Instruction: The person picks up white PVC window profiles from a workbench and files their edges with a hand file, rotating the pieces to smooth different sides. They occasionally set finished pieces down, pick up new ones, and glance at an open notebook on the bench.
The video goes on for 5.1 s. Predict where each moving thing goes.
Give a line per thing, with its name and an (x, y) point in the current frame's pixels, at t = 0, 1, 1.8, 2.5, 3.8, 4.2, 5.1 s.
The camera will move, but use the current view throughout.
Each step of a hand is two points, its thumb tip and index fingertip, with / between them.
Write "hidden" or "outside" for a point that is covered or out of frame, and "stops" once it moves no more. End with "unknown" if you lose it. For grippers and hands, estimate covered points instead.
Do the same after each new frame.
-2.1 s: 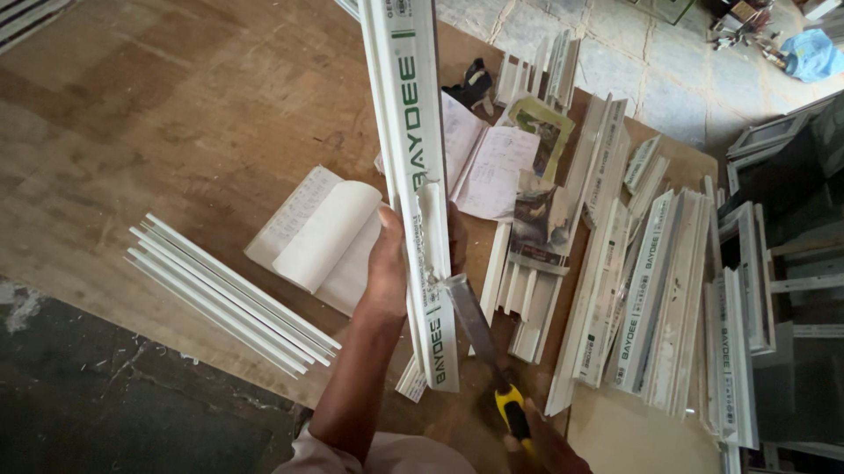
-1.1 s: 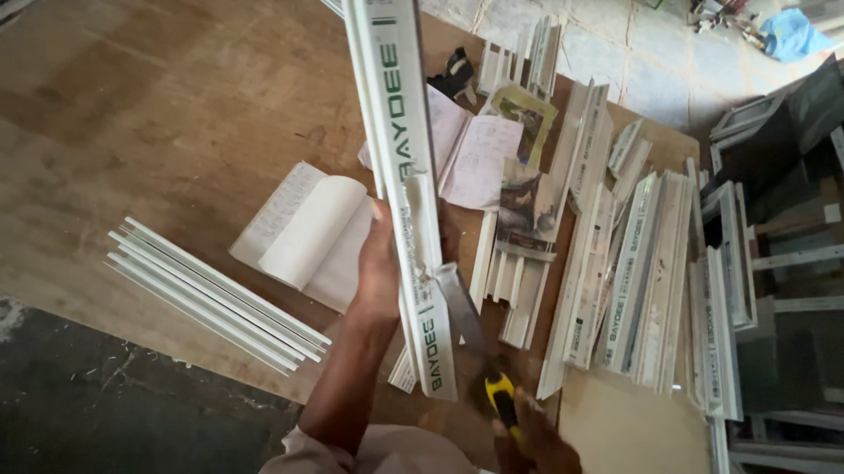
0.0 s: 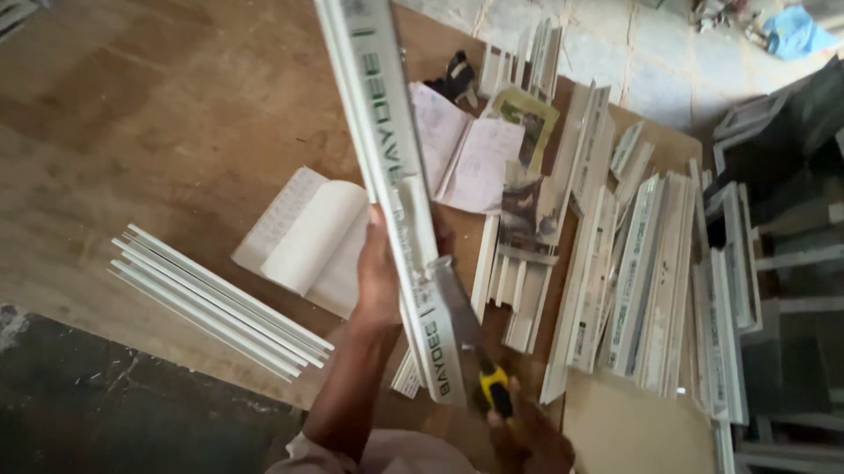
white BAYDEE PVC window profile: (397, 174) (402, 175) (422, 176) (438, 179) (422, 173) (418, 176) (409, 175)
left hand: (363, 203)/(430, 220) (373, 203)/(434, 222) (394, 203)/(443, 220) (406, 208)/(463, 226) (365, 204)/(448, 222) (369, 209)/(449, 226) (367, 207)/(443, 222)
right hand: (495, 416)/(515, 386) (499, 426)/(519, 393) (501, 414)/(520, 382) (512, 428)/(533, 395) (502, 411)/(522, 376) (497, 409)/(520, 374) (494, 403)/(513, 370)

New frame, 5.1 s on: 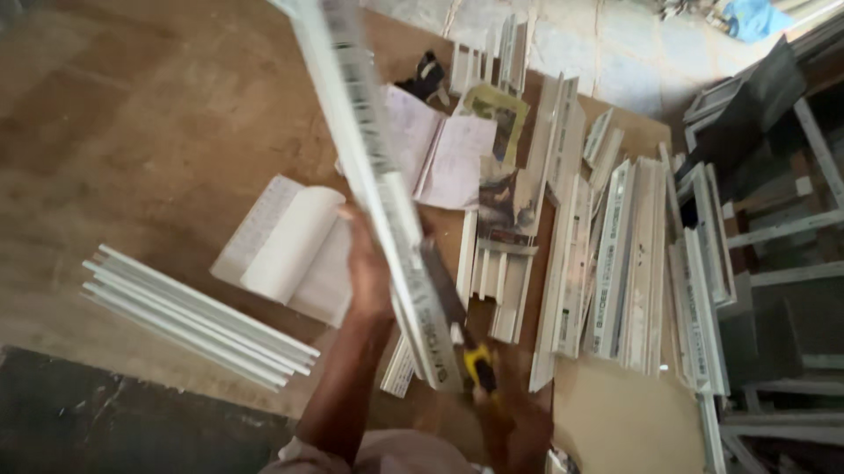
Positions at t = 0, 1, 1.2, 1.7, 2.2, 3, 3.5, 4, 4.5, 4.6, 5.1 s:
white BAYDEE PVC window profile: (380, 174) (396, 181) (391, 184) (387, 183) (409, 182) (426, 163) (451, 160) (428, 145) (485, 141) (479, 134) (449, 148)
hand file with yellow and black handle: (471, 342) (483, 363) (482, 368) (479, 359) (486, 348) (495, 325) (498, 334) (475, 295) (494, 259) (512, 269) (505, 341)
left hand: (341, 208)/(417, 218) (349, 213)/(431, 227) (344, 218)/(431, 226) (342, 216)/(427, 228) (358, 215)/(443, 227) (477, 315)/(460, 268) (472, 313)/(464, 274) (442, 280)/(427, 217) (467, 285)/(458, 218) (468, 275)/(459, 208) (469, 291)/(472, 231)
right hand: (481, 392)/(497, 359) (493, 419)/(512, 385) (493, 419)/(513, 388) (488, 413)/(507, 378) (493, 400)/(514, 365) (503, 374)/(520, 342) (502, 383)/(522, 354) (483, 339)/(496, 311) (497, 301)/(513, 278) (521, 306)/(529, 279) (509, 390)/(534, 365)

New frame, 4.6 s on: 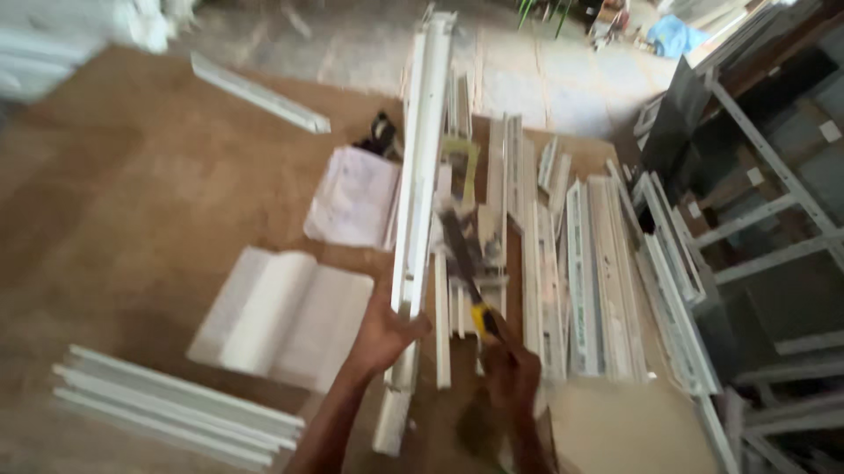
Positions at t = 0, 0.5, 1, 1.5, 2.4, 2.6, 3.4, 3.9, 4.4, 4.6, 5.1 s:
white BAYDEE PVC window profile: (418, 184) (391, 201) (399, 207) (402, 207) (414, 206) (408, 207) (377, 197) (372, 193) (365, 199) (369, 198) (377, 208)
hand file with yellow and black handle: (477, 302) (481, 375) (483, 376) (479, 376) (480, 367) (473, 369) (458, 353) (459, 353) (447, 350) (453, 347) (452, 339)
left hand: (431, 315)/(411, 253) (431, 330)/(426, 272) (439, 339)/(432, 291) (427, 336)/(429, 299) (428, 330)/(434, 314) (434, 331)/(435, 302) (410, 317)/(405, 288) (407, 313)/(401, 277) (412, 317)/(402, 289) (416, 316)/(405, 282) (430, 341)/(412, 299)
right hand: (492, 337)/(496, 309) (493, 423)/(512, 393) (494, 425)/(514, 389) (491, 426)/(507, 393) (490, 415)/(507, 384) (482, 413)/(502, 381) (481, 398)/(482, 366) (469, 396)/(482, 369) (456, 395)/(476, 365) (463, 388)/(476, 359) (461, 384)/(464, 380)

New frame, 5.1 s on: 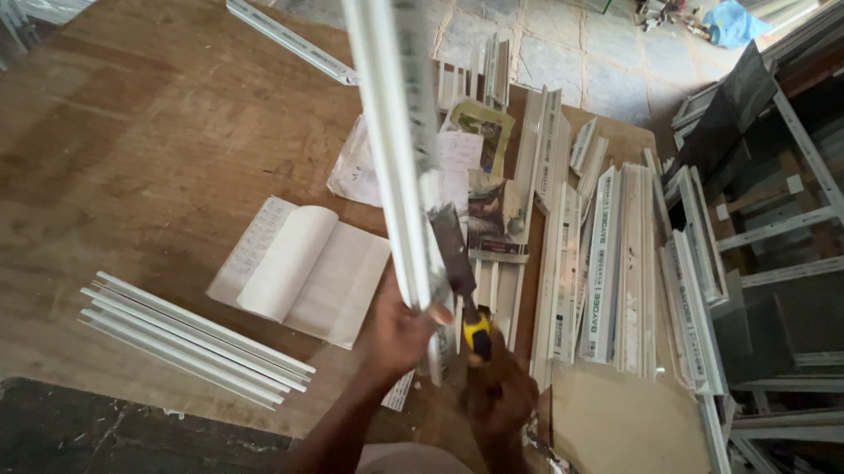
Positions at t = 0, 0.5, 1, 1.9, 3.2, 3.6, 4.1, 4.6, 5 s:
white BAYDEE PVC window profile: (410, 171) (400, 167) (390, 166) (440, 186) (464, 172) (461, 181) (473, 197) (457, 193) (480, 206)
hand file with yellow and black handle: (471, 312) (478, 334) (470, 328) (493, 331) (490, 392) (498, 386) (544, 390) (543, 377) (541, 417)
left hand: (448, 311)/(435, 267) (436, 293)/(432, 254) (428, 301)/(423, 257) (464, 313)/(457, 280) (423, 258)/(487, 286) (464, 268)/(486, 286) (458, 299)/(474, 288) (436, 272)/(465, 272) (446, 278)/(489, 305)
right hand: (475, 357)/(478, 354) (481, 378)/(501, 348) (474, 372)/(496, 341) (496, 376)/(519, 347) (511, 434)/(520, 404) (507, 433)/(523, 397) (565, 433)/(576, 396) (594, 445)/(599, 388) (544, 443)/(568, 409)

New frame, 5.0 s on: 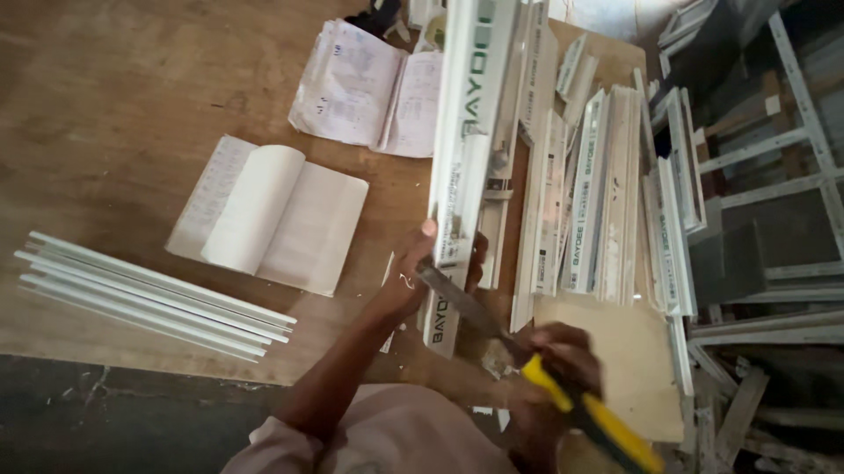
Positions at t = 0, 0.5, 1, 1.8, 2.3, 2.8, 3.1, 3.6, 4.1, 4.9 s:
white BAYDEE PVC window profile: (464, 138) (491, 149) (470, 190) (410, 290) (414, 303) (412, 296) (437, 276) (475, 217) (494, 236) (490, 243)
hand file with yellow and black handle: (530, 362) (489, 390) (510, 381) (467, 340) (447, 342) (440, 349) (455, 325) (568, 322) (530, 384) (517, 383)
left hand: (428, 223)/(475, 250) (447, 231)/(478, 251) (458, 263)/(441, 230) (389, 317)/(398, 301) (396, 333)/(390, 329) (391, 315)/(381, 313) (405, 303)/(402, 295) (418, 267)/(412, 250) (440, 286)/(425, 255) (426, 298)/(409, 267)
right hand: (534, 388)/(557, 352) (447, 346)/(452, 344) (468, 324)/(473, 311) (414, 331)/(415, 318) (406, 346)/(411, 335) (413, 347)/(420, 341) (408, 332)/(414, 326) (466, 297)/(469, 289) (450, 295)/(462, 284) (439, 300)/(450, 290)

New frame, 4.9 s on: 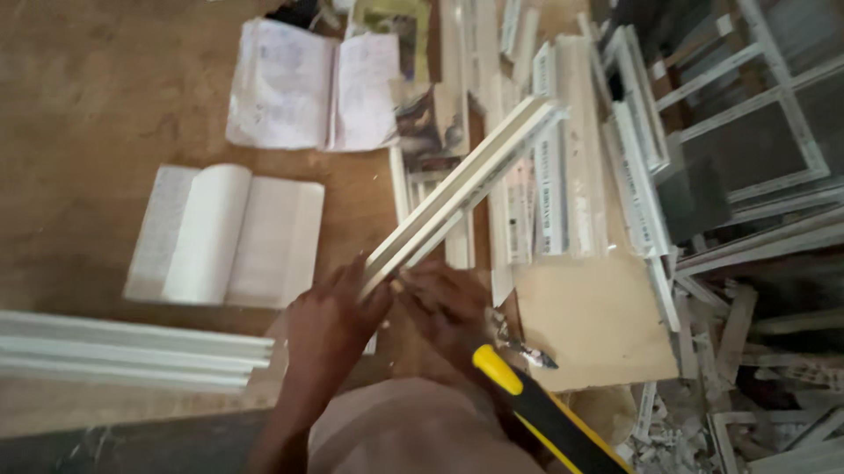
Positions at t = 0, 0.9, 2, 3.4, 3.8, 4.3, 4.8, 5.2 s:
white BAYDEE PVC window profile: (442, 217) (454, 175) (424, 282) (419, 288) (419, 292) (404, 298) (401, 295) (407, 273)
hand file with yellow and black handle: (485, 355) (478, 286) (481, 352) (538, 369) (531, 371) (514, 360) (513, 348) (496, 335)
left hand: (386, 286)/(363, 258) (375, 281)/(359, 246) (384, 348)/(382, 300) (446, 298)/(430, 246) (436, 305)/(421, 253) (432, 305)/(412, 269) (430, 304)/(409, 270) (420, 302)/(402, 265)
right hand: (394, 287)/(402, 274) (430, 301)/(426, 285) (419, 324)/(421, 316) (454, 298)/(461, 283) (451, 297)/(457, 286) (441, 298)/(445, 284) (439, 293)/(442, 282) (429, 287)/(433, 279)

